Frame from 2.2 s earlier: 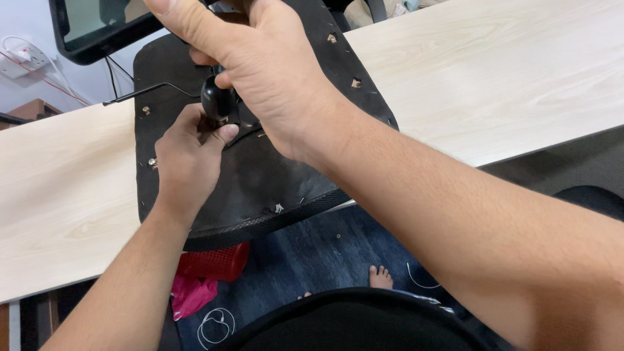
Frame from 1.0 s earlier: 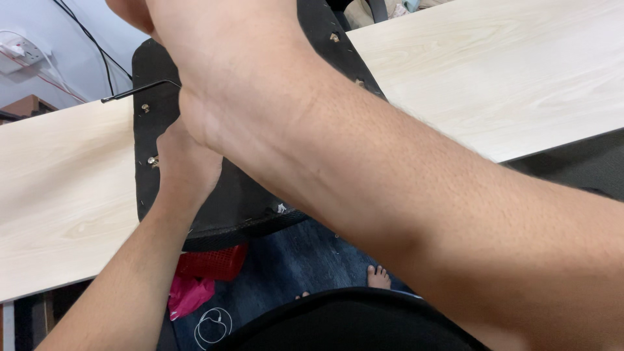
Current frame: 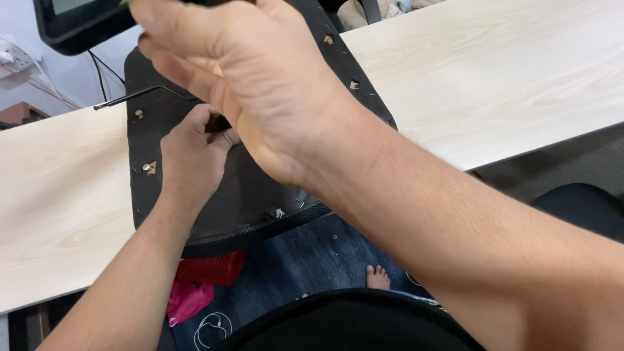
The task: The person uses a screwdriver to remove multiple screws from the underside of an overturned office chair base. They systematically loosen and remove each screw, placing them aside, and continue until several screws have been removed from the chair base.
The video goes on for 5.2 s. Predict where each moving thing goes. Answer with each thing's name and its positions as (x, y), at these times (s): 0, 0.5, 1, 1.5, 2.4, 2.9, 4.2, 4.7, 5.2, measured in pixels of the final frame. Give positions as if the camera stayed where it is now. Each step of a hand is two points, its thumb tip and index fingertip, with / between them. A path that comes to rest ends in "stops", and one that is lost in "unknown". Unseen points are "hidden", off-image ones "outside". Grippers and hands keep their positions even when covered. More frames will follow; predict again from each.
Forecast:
black-handled screwdriver: hidden (216, 95) (215, 102) (233, 95) (211, 95) (204, 97) (219, 97) (219, 95) (224, 96)
left hand: (239, 132)/(230, 121) (235, 127)/(221, 112) (224, 158)/(208, 127) (213, 161)/(206, 133) (212, 162)/(211, 143) (210, 164)/(209, 142) (215, 164)/(209, 145) (215, 159)/(207, 142) (215, 159)/(209, 145)
right hand: (163, 25)/(152, 22) (215, 102)/(202, 80) (229, 84)/(198, 53) (231, 64)/(246, 52) (205, 65)/(202, 24) (175, 59)/(194, 39) (213, 43)/(206, 30) (218, 30)/(211, 13) (228, 38)/(220, 20)

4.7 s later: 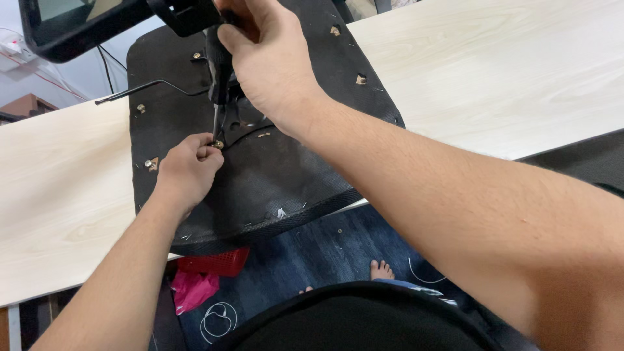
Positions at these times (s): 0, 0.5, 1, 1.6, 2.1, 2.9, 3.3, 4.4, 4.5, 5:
black-handled screwdriver: (219, 91) (225, 91) (260, 89) (277, 128) (274, 143) stops
left hand: (217, 156)/(209, 138) (217, 155)/(211, 141) (218, 148)/(213, 152) (222, 153)/(224, 142) (225, 148)/(219, 149) (225, 148)/(220, 147) (230, 151)/(221, 144) (222, 146)/(214, 149) (225, 148)/(225, 145) (223, 149)/(220, 139)
right hand: (217, 22)/(210, 4) (228, 31)/(219, 12) (284, 26)/(280, 5) (314, 79)/(314, 84) (304, 96)/(306, 109) (304, 103)/(307, 112) stops

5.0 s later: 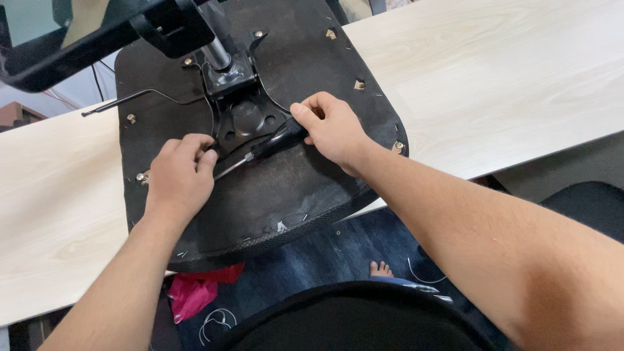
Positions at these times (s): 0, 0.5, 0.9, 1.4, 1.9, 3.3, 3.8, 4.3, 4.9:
left hand: (213, 154)/(210, 144) (212, 151)/(202, 160) (215, 156)/(200, 170) (211, 150)/(201, 162) (216, 154)/(206, 160) (214, 143)/(191, 155) (208, 150)/(212, 145) (212, 145)/(196, 157) (213, 149)/(202, 162)

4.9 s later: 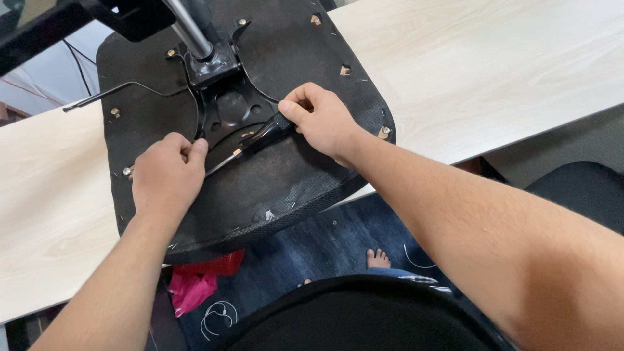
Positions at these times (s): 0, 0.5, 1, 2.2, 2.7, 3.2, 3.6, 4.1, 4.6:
black-handled screwdriver: (253, 143) (265, 142) (265, 130) (234, 132) (238, 142) (272, 127) (297, 98) (311, 44) (279, 12)
brass screw with washer: hidden (183, 145) (177, 139) (195, 153) hidden hidden hidden (186, 163) (186, 163)
left hand: (201, 143)/(190, 156) (178, 149)/(174, 154) (174, 139)/(183, 140) (202, 151)/(197, 148) (200, 158)/(171, 135) (212, 134)/(205, 113) (240, 136)/(235, 114) (271, 127)/(262, 91) (277, 132)/(267, 93)
right hand: (281, 105)/(285, 109) (305, 95)/(302, 97) (320, 87)/(315, 87) (293, 117)/(286, 144) (297, 110)/(289, 135) (329, 86)/(319, 115) (327, 69)/(342, 59) outside (259, 26)/outside

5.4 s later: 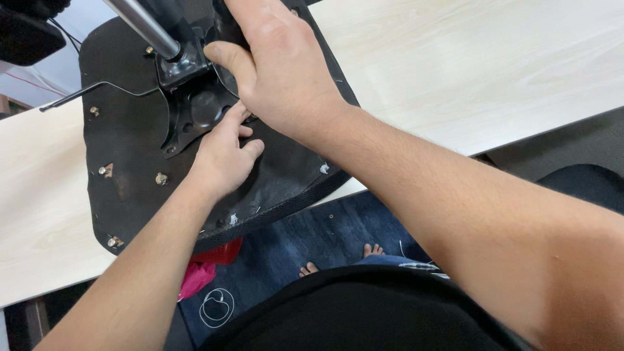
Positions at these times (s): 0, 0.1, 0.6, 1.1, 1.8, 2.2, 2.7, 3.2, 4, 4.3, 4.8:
black-handled screwdriver: (228, 34) (227, 35) (244, 94) (249, 90) (252, 92) (237, 92) (233, 99) (236, 107) hidden hidden hidden
left hand: (261, 148)/(251, 98) (261, 145)/(253, 102) (259, 146)/(250, 105) (259, 147)/(251, 104) (260, 147)/(252, 103) (251, 90)/(243, 80) (256, 90)/(243, 85) (258, 97)/(247, 89) (264, 98)/(267, 75) (270, 104)/(267, 81) (251, 103)/(239, 90)
right hand: (215, 47)/(215, 1) (217, 51)/(221, 14) (180, 34)/outside (206, 29)/outside (209, 35)/outside (223, 57)/(213, 35) (216, 54)/outside (240, 70)/outside (161, 107)/(150, 45) (200, 97)/(168, 60) (198, 88)/(180, 21)

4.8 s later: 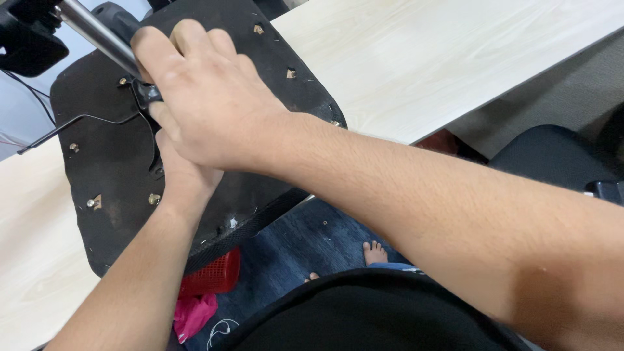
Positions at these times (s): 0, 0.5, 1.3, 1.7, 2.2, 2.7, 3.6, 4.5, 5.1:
black-handled screwdriver: hidden hidden (154, 65) (155, 65) (161, 58) (155, 54) (148, 46) (147, 49) (149, 77)
left hand: (228, 116)/(215, 105) (216, 110)/(209, 100) (211, 105)/(197, 90) (211, 102)/(196, 89) (212, 100)/(193, 82) (211, 113)/(200, 97) (213, 100)/(206, 97) (211, 92)/(199, 76) (207, 99)/(200, 84)
right hand: (171, 106)/(145, 45) (142, 91)/(125, 38) (140, 74)/(132, 45) (136, 76)/(129, 44) (147, 69)/(144, 49) (150, 63)/(138, 45) (145, 52)/(117, 31) (147, 53)/(111, 16) (138, 93)/(124, 68)

